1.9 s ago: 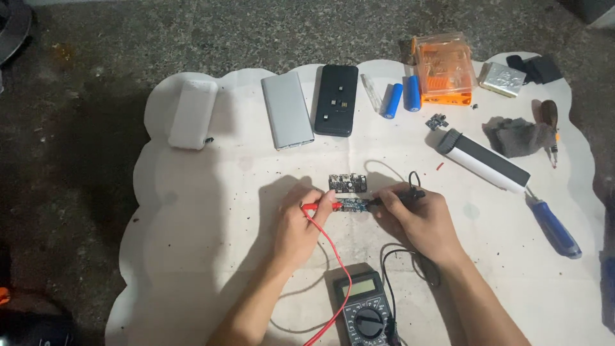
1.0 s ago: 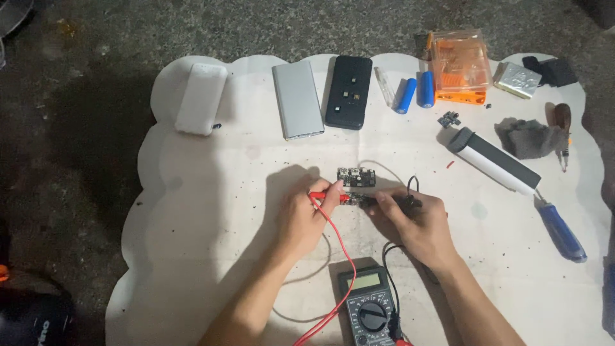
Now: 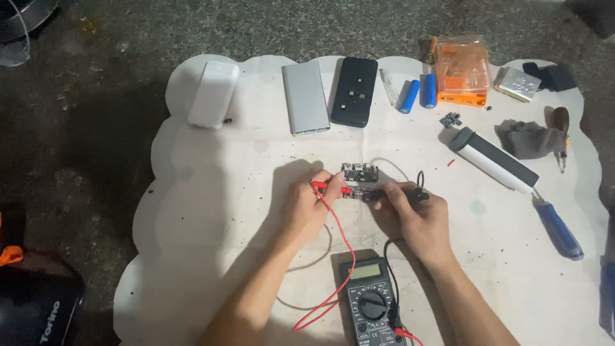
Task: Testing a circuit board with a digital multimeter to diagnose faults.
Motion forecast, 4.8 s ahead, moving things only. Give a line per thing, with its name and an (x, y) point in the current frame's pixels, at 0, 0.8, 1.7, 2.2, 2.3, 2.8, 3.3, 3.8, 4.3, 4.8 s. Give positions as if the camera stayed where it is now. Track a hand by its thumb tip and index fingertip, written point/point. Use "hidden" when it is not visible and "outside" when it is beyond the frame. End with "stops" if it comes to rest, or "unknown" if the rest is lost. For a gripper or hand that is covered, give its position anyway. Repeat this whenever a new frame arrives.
black multimeter probe: (399, 195) (395, 197) (366, 211) (410, 197) (408, 192) (401, 197) (402, 201) (395, 212) stops
right hand: (382, 187)/(380, 197) (380, 187)/(375, 201) (363, 217)/(361, 204) (388, 185)/(385, 196) (384, 182)/(379, 194) (374, 190)/(375, 196) (374, 193)/(375, 203) (378, 200)/(377, 203) stops

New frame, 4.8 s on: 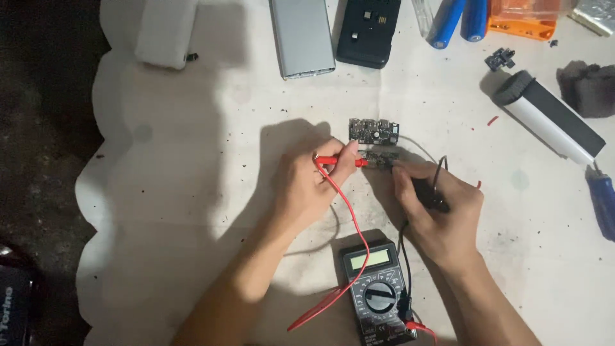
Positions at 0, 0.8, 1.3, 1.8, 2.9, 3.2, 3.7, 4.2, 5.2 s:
red multimeter probe: (340, 161) (340, 162) (342, 162) (336, 155) (338, 143) stops
black multimeter probe: (421, 190) (420, 192) (420, 190) (430, 183) (429, 138) (443, 140) (420, 146) (411, 157) (438, 148)
left hand: (355, 152)/(345, 173) (354, 151)/(350, 170) (356, 152)/(350, 171) (346, 143)/(346, 160) (361, 138)/(355, 137) (356, 138)/(349, 144) (358, 139)/(350, 148) (356, 136)/(349, 144) (355, 137)/(347, 144)
right hand: (394, 174)/(396, 174) (391, 175)/(392, 178) (390, 177)/(392, 177) (404, 165)/(401, 171) (398, 134)/(400, 134) (408, 132)/(404, 136) (391, 140)/(390, 147) (385, 147)/(384, 143) (416, 136)/(413, 136)

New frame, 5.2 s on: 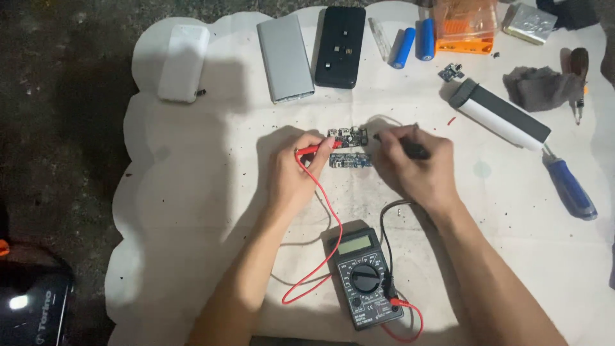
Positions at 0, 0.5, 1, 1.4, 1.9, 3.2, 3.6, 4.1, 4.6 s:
red multimeter probe: (318, 148) (307, 140) (312, 142) (311, 142) (313, 147) (293, 136) (300, 146) (306, 145) (322, 151)
black multimeter probe: (406, 146) (407, 145) (403, 147) (402, 146) (406, 145) (400, 147) (393, 146) (422, 145) (407, 151)
left hand: (333, 142)/(328, 148) (321, 130)/(320, 141) (324, 133)/(322, 142) (317, 131)/(324, 138) (318, 137)/(322, 144) (295, 125)/(307, 130) (305, 132)/(309, 143) (310, 133)/(311, 143) (330, 140)/(330, 148)
right hand: (386, 138)/(385, 139) (388, 137)/(384, 139) (381, 140)/(380, 140) (382, 140)/(380, 141) (389, 135)/(387, 136) (375, 139)/(374, 137) (373, 138)/(372, 137) (399, 139)/(398, 138) (387, 149)/(384, 149)

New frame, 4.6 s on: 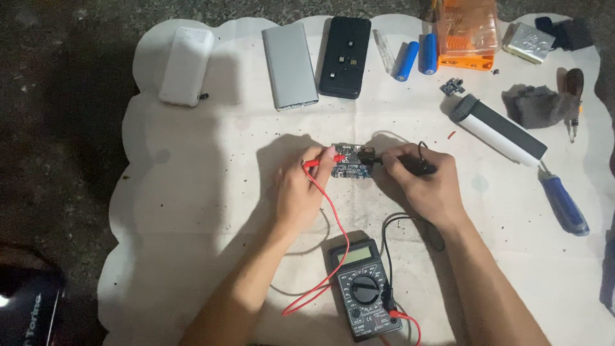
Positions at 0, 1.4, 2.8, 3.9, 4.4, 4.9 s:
red multimeter probe: (323, 161) (314, 162) (310, 159) (311, 158) (310, 158) (314, 164)
black multimeter probe: (406, 163) (381, 166) (378, 163) (383, 164) (393, 161) (388, 160)
left hand: (331, 152)/(331, 159) (320, 149)/(320, 166) (316, 146)/(320, 162) (317, 146)/(320, 162) (317, 145)/(321, 159) (320, 155)/(323, 170)
right hand: (387, 161)/(384, 160) (358, 160)/(353, 158) (354, 157)/(349, 155) (352, 160)/(350, 159) (370, 152)/(366, 150) (361, 153)/(358, 149)

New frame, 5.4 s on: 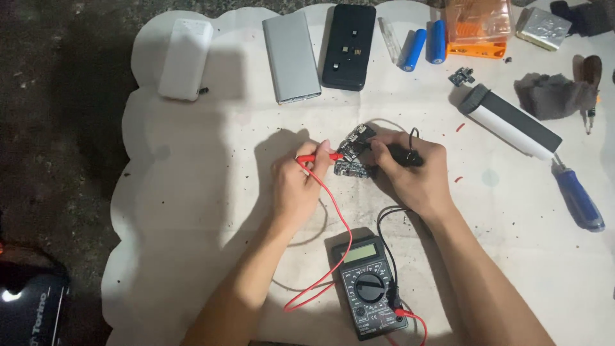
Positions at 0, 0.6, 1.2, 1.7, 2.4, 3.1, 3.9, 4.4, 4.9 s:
black multimeter probe: (397, 153) (413, 156) (403, 158) (394, 158) (394, 156) (395, 157) (390, 158) (388, 157) (425, 147)
right hand: (375, 145)/(371, 142) (395, 147)/(392, 152) (373, 150)/(368, 148) (369, 152)/(363, 151) (366, 149)/(361, 147) (368, 150)/(363, 151) (367, 151)/(361, 149) (366, 147)/(361, 146) (406, 131)/(399, 132)

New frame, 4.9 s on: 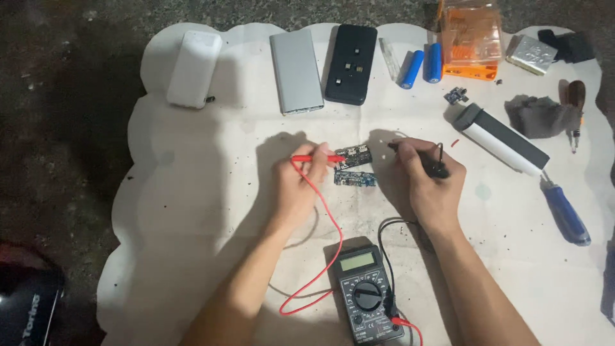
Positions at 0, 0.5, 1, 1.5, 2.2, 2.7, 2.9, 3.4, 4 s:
red multimeter probe: (317, 159) (314, 155) (316, 161) (321, 163) (320, 163) (327, 164) stops
black multimeter probe: (422, 161) (388, 164) (435, 160) (402, 170) (385, 170) (378, 176) (380, 178) (430, 170) (396, 178)
left hand: (323, 146)/(331, 160) (321, 145)/(323, 156) (322, 153)/(328, 162) (336, 157)/(332, 159) (346, 161)/(347, 142) (347, 159)/(350, 145) (348, 158)/(350, 147) (349, 167)/(351, 140) (351, 165)/(352, 144)
right hand: (404, 145)/(397, 146) (360, 170)/(359, 144) (410, 152)/(399, 143) (376, 164)/(373, 160) (362, 166)/(362, 157) (360, 169)/(361, 162) (360, 173)/(360, 165) (408, 153)/(403, 158) (372, 173)/(372, 166)

